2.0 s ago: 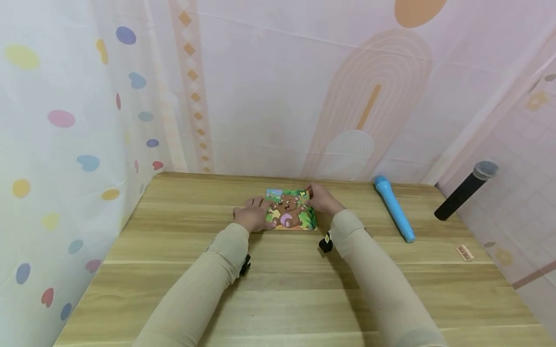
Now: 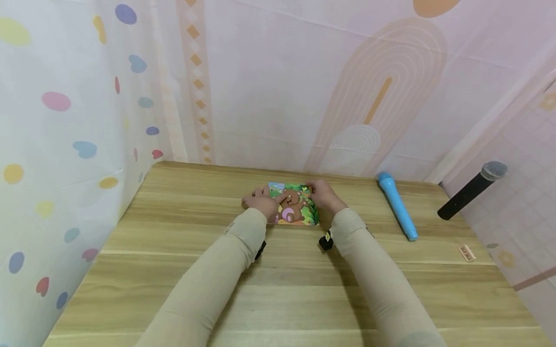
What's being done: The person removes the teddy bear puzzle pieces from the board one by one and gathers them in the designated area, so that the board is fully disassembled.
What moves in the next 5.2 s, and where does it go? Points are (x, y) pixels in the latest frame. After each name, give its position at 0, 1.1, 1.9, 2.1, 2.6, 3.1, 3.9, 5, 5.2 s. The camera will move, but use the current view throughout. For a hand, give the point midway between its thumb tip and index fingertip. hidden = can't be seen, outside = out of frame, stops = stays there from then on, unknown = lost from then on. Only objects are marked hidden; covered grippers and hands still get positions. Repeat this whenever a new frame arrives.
dark green and yellow corner puzzle piece: (306, 190) (306, 188) (305, 188) (306, 187) (314, 188) (324, 189) (344, 190) (364, 190) (364, 191)
right hand: (294, 190) (294, 185) (295, 184) (296, 184) (305, 184) (316, 186) (336, 185) (355, 186) (356, 186)

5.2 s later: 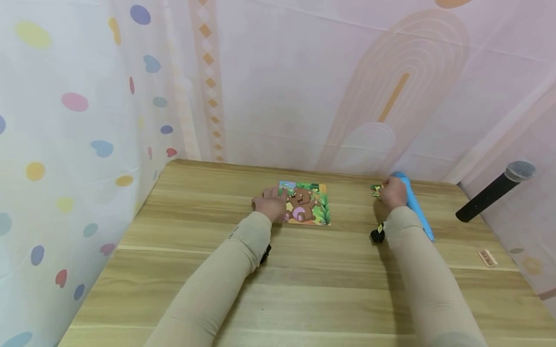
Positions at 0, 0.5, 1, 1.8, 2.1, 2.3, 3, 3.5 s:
right hand: (368, 186) (368, 188) (360, 193) (361, 192) (361, 191) (361, 189) (348, 183) (326, 181)

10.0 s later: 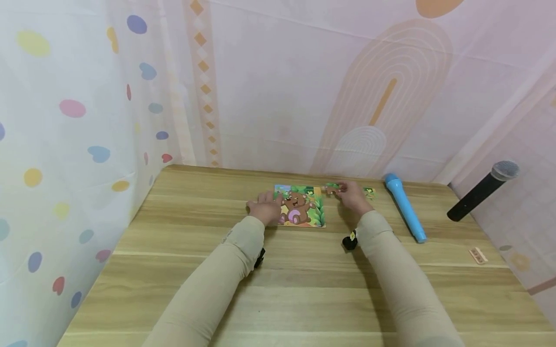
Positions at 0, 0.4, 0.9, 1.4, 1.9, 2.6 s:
green and brown edge puzzle piece: (333, 188) (340, 185) (346, 187) (347, 188) (347, 189) hidden
right hand: (323, 188) (331, 186) (335, 186) (337, 189) (337, 190) (309, 184)

